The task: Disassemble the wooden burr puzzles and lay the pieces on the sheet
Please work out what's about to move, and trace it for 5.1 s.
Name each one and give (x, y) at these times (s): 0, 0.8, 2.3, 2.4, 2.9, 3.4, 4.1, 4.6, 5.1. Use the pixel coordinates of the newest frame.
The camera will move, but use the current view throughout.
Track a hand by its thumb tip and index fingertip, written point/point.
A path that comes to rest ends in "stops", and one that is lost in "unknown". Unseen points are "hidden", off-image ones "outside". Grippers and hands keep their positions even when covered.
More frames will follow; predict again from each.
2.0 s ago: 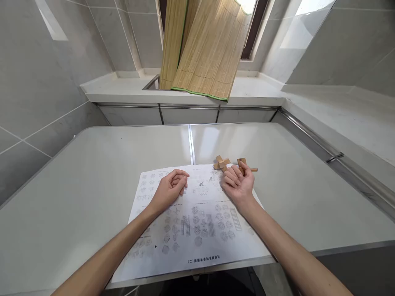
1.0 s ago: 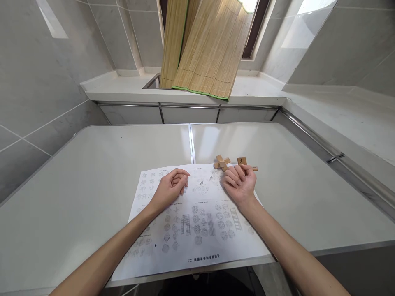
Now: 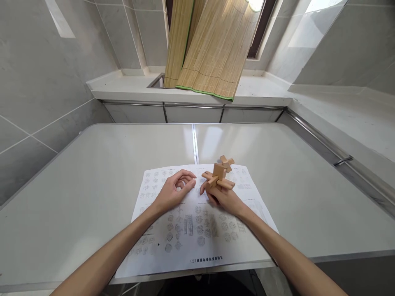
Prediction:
notched flat wooden puzzle piece: hidden (189, 176) (193, 172) (191, 174) (189, 178) (175, 164) (168, 166) (164, 168) (159, 171)
flat wooden burr puzzle and its core piece: (218, 178) (196, 186) (194, 174) (194, 174) (198, 169) (205, 166) (202, 168) (194, 176) (191, 183)
slotted flat wooden puzzle piece: hidden hidden hidden hidden hidden (205, 167) (203, 170) (196, 178) (192, 185)
left hand: (196, 181)/(196, 180) (202, 206)/(202, 173) (195, 189)/(194, 174) (194, 185)/(191, 180) (190, 181)/(186, 183) (176, 165)/(175, 162) (167, 168)/(168, 167) (177, 166)/(183, 168) (184, 172)/(188, 173)
right hand: (204, 185)/(206, 199) (196, 200)/(197, 204) (202, 180)/(202, 192) (202, 180)/(202, 192) (204, 178)/(203, 187) (210, 173)/(208, 182) (209, 175)/(207, 185) (201, 184)/(203, 194) (199, 187)/(192, 179)

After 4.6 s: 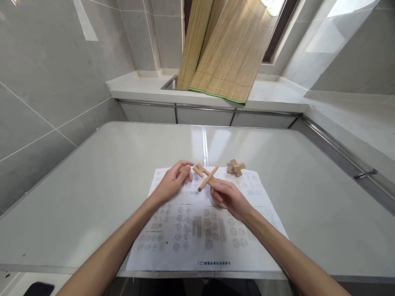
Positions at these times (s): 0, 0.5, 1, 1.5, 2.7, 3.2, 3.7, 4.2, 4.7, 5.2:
flat wooden burr puzzle and its core piece: (206, 176) (202, 183) (202, 183) (202, 183) (203, 179) (203, 175) (201, 179) (203, 183) hidden hidden
slotted flat wooden puzzle piece: (208, 178) (204, 185) (205, 186) (212, 189) (216, 186) (217, 184) (213, 185) (213, 189) (196, 187) (190, 175)
left hand: (190, 165)/(195, 168) (197, 172)/(199, 173) (197, 174)/(200, 176) (198, 174)/(201, 178) (197, 172)/(199, 178) (196, 169)/(195, 174) (199, 177)/(195, 181) (203, 189)/(201, 188) (207, 196)/(204, 180) (193, 179)/(191, 167)
right hand: (213, 185)/(214, 195) (211, 188)/(203, 180) (212, 190)/(206, 181) (213, 187)/(211, 181) (216, 185)/(214, 180) (216, 183)/(216, 174) (215, 183)/(217, 175) (217, 186)/(217, 183) (210, 190)/(206, 186) (211, 190)/(206, 186)

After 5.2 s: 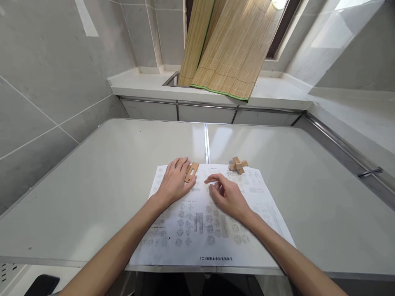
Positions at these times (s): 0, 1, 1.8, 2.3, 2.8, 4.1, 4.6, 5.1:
slotted flat wooden puzzle piece: (192, 172) hidden hidden (179, 170) stops
small chunky wooden burr puzzle: (238, 165) (238, 165) (238, 165) (238, 165) (236, 166) (214, 170) (208, 178) (206, 178)
left hand: (194, 176)/(193, 164) (188, 174)/(194, 162) (181, 173)/(187, 166) (196, 180)/(204, 174) (199, 183)/(206, 179) (208, 183)/(205, 166) (213, 193)/(208, 171) (215, 192)/(206, 174)
right hand: (213, 187)/(208, 183) (213, 187)/(209, 181) (213, 184)/(211, 180) (221, 175)/(228, 165) (223, 174)/(234, 161) (220, 178)/(221, 181) (217, 178)/(212, 178) (212, 181)/(210, 179)

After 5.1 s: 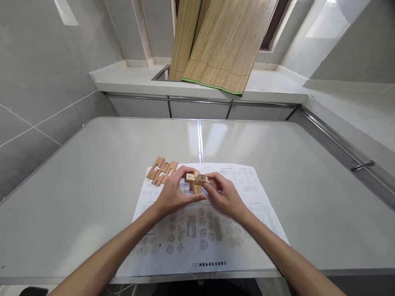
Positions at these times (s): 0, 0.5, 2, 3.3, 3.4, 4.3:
small chunky wooden burr puzzle: (197, 181) (199, 183) (198, 179) (202, 186) (202, 186) (187, 188)
left hand: (207, 196)/(197, 176) (208, 195)/(199, 179) (206, 193)/(198, 174) (202, 202)/(200, 179) (202, 203)/(201, 177) (193, 191)/(199, 181)
right hand: (203, 183)/(202, 181) (198, 200)/(203, 173) (207, 180)/(205, 181) (210, 176)/(209, 177) (209, 178)/(207, 178) (212, 182)/(206, 180)

